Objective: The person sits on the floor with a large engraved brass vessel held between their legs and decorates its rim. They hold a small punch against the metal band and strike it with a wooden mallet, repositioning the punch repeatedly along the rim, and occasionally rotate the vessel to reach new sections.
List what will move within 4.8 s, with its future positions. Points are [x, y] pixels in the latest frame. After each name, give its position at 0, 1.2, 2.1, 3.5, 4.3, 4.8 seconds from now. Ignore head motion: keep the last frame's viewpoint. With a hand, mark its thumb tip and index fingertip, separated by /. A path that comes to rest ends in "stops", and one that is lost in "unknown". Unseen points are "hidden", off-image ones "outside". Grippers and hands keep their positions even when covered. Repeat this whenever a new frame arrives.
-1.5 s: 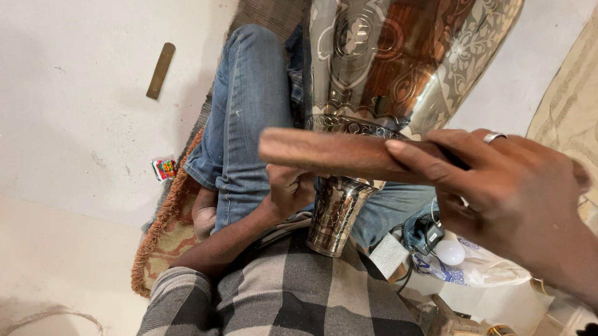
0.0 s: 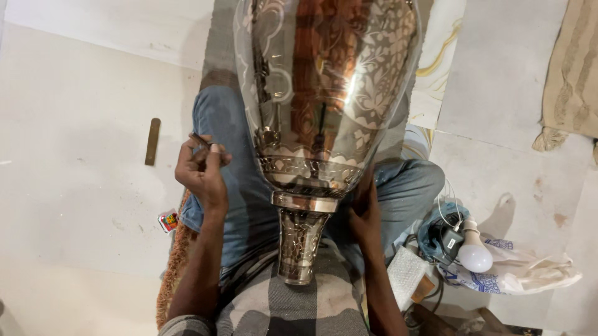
large engraved brass vessel: [320, 98] [319, 92] [313, 102] [308, 92] [305, 93] [315, 77]
wooden mallet stick: [363, 191] [349, 206] [349, 206] [393, 118] [405, 141] [366, 196]
small metal punch: [207, 145] hidden [219, 141] hidden hidden [316, 121]
left hand: [213, 142]/[208, 133] [235, 58]/[225, 33] [228, 142]/[231, 113] outside [226, 53]/[228, 28] [323, 137]/[321, 112]
right hand: [346, 204]/[369, 166] [284, 229]/[286, 201] [331, 213]/[350, 188] [401, 112]/[385, 85] [378, 152]/[375, 139] [341, 215]/[356, 199]

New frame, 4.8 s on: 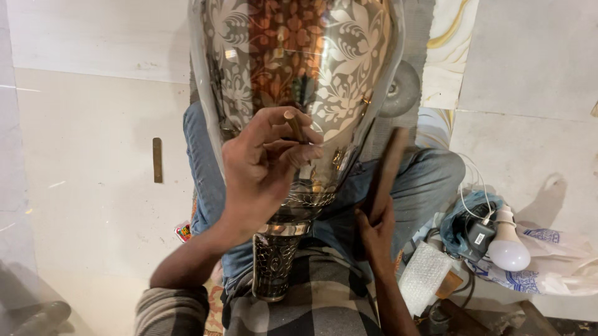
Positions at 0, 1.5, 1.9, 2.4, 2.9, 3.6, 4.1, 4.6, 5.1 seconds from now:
large engraved brass vessel: [292, 84] [296, 91] [294, 95] [295, 98] [295, 98] [296, 96] [295, 93] [303, 89] [312, 87]
wooden mallet stick: [383, 187] [356, 217] [356, 217] [356, 217] [356, 217] [356, 217] hidden hidden hidden
small metal punch: [299, 131] [370, 158] [370, 165] [374, 174] [382, 182] [388, 190] [380, 181] [349, 186] [364, 176]
left hand: [309, 146]/[302, 122] [235, 149]/[228, 122] [235, 149]/[227, 121] [230, 151]/[223, 123] [228, 152]/[221, 122] [228, 152]/[221, 122] [214, 151]/[224, 119] [226, 151]/[239, 125] [255, 162]/[270, 140]
right hand: [358, 207]/[373, 189] [339, 149]/[351, 152] [338, 151]/[351, 155] [342, 169]/[357, 167] [350, 178]/[367, 178] [354, 192]/[370, 186] [369, 168]/[372, 160] [329, 168]/[332, 164] [348, 146]/[349, 155]

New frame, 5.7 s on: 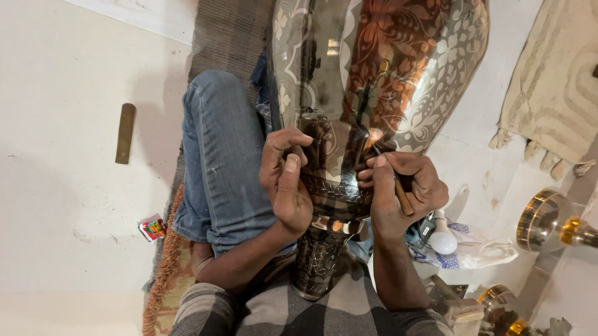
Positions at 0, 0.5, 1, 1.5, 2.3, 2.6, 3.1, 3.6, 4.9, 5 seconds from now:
large engraved brass vessel: [364, 89] [363, 85] [365, 83] [366, 82] [379, 99] stops
wooden mallet stick: hidden hidden hidden hidden hidden [329, 196] [385, 180] [381, 78] [433, 132] [408, 153]
small metal punch: [397, 187] [387, 195] [373, 204] [370, 196] [277, 137] [308, 94] [299, 99] [320, 108] [367, 125] [366, 129]
left hand: [291, 160]/[305, 140] [295, 161]/[309, 141] [300, 162]/[313, 143] [293, 157]/[306, 138] [292, 145]/[293, 137] [323, 120]/[319, 73] [299, 107]/[303, 66] [316, 112]/[314, 86] [333, 126]/[383, 114] [328, 127]/[379, 119]
right hand: [386, 156]/[386, 162] [374, 166]/[376, 172] [354, 175]/[365, 182] [349, 170]/[352, 169] [333, 203]/[350, 182] [319, 207]/[332, 176] [354, 209]/[353, 202] [424, 135]/[429, 104] [411, 170]/[418, 169] [404, 181]/[411, 177]

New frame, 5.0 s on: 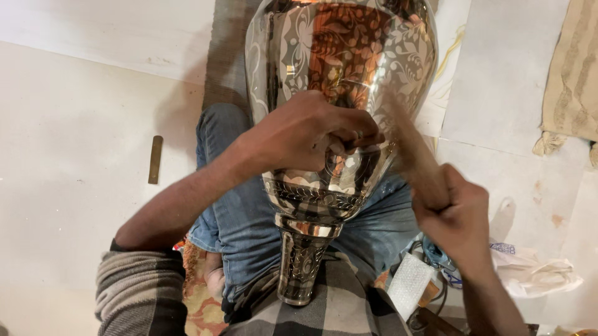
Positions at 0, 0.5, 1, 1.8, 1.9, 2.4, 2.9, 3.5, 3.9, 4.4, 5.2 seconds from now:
wooden mallet stick: [420, 163] [422, 174] [454, 71] [356, 69] [355, 77] [345, 87] [371, 96] [411, 145] [408, 207] [417, 187] [384, 88]
small metal punch: [360, 141] [328, 112] [334, 116] [310, 125] [309, 127] [309, 134] [328, 131] [349, 146] [363, 173] [330, 124] [330, 124]
left hand: [324, 142]/[371, 130] [319, 119]/[332, 95] [316, 123]/[339, 92] [298, 140]/[305, 111] [297, 143]/[304, 115] [307, 137]/[301, 118] [315, 139]/[332, 123] [325, 152]/[356, 140] [339, 162]/[378, 166] [316, 133]/[326, 103] [318, 130]/[326, 107]
right hand: [415, 193]/[422, 188] [386, 206]/[396, 201] [443, 143]/[443, 124] [397, 103]/[395, 74] [384, 96]/[381, 60] [400, 113]/[393, 84] [421, 120]/[413, 97] [424, 175]/[430, 169] [396, 215]/[402, 219] [378, 217]/[387, 212] [437, 116]/[430, 99]

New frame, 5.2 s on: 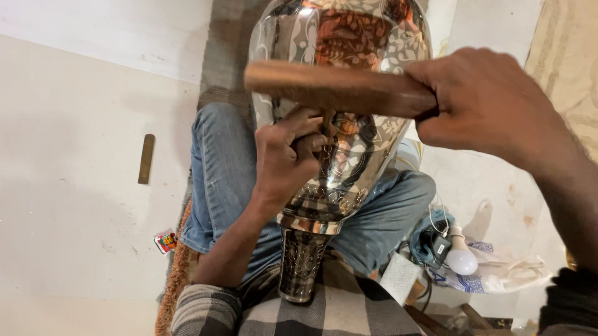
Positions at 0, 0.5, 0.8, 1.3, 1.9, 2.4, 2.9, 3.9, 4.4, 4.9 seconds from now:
wooden mallet stick: [378, 93] [329, 67] [356, 91] [344, 84] [330, 59] [419, 109] [394, 195] [386, 147] [383, 52] [371, 104]
small metal punch: [326, 126] [315, 128] [312, 134] [306, 139] [317, 135] [340, 138] [351, 164] [316, 135] [316, 132] [314, 141]
left hand: [314, 132]/[324, 110] [304, 138]/[312, 110] [298, 147]/[305, 121] [308, 143]/[300, 125] [304, 144]/[315, 122] [317, 141]/[346, 126] [334, 161]/[366, 172] [307, 136]/[314, 117] [310, 137]/[317, 116] [310, 150]/[311, 122]
right hand: [427, 121]/[421, 105] [385, 110]/[377, 80] [376, 112]/[378, 88] [383, 110]/[373, 83] [389, 115]/[376, 90] [406, 150]/[411, 139] [386, 211]/[392, 215] [380, 183]/[392, 165] [397, 110]/[406, 94] [397, 124]/[391, 104]

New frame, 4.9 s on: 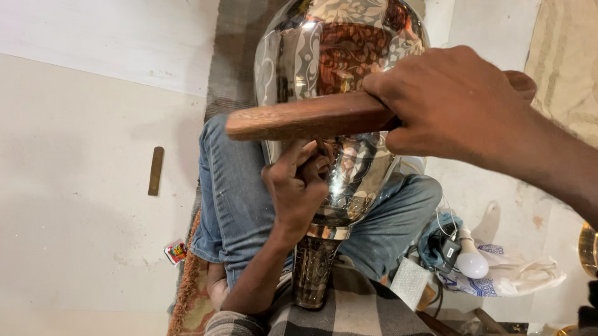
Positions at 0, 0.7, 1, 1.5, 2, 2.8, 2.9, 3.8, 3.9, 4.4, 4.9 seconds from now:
wooden mallet stick: [374, 110] [372, 104] [383, 111] [350, 103] [413, 95] [454, 200] [429, 215] [418, 192] [407, 165] [365, 75] [327, 82]
small metal punch: [320, 148] [315, 156] [316, 159] [319, 149] [345, 144] [368, 175] [370, 181] [314, 148] [317, 146] [319, 139] [323, 143]
left hand: [315, 157]/[316, 130] [313, 158]/[305, 139] [308, 157]/[304, 139] [305, 156]/[317, 134] [325, 147]/[343, 140] [344, 168]/[361, 173] [346, 172]/[376, 182] [317, 157]/[314, 133] [319, 155]/[316, 134] [314, 143]/[317, 119] [313, 148]/[316, 126]
right hand: [401, 129]/[394, 109] [401, 126]/[389, 98] [399, 125]/[399, 111] [384, 123]/[386, 106] [421, 146]/[429, 139] [400, 212]/[408, 212] [392, 225]/[399, 221] [374, 216]/[380, 210] [375, 201]/[387, 187] [390, 142]/[385, 107] [373, 128]/[356, 96]

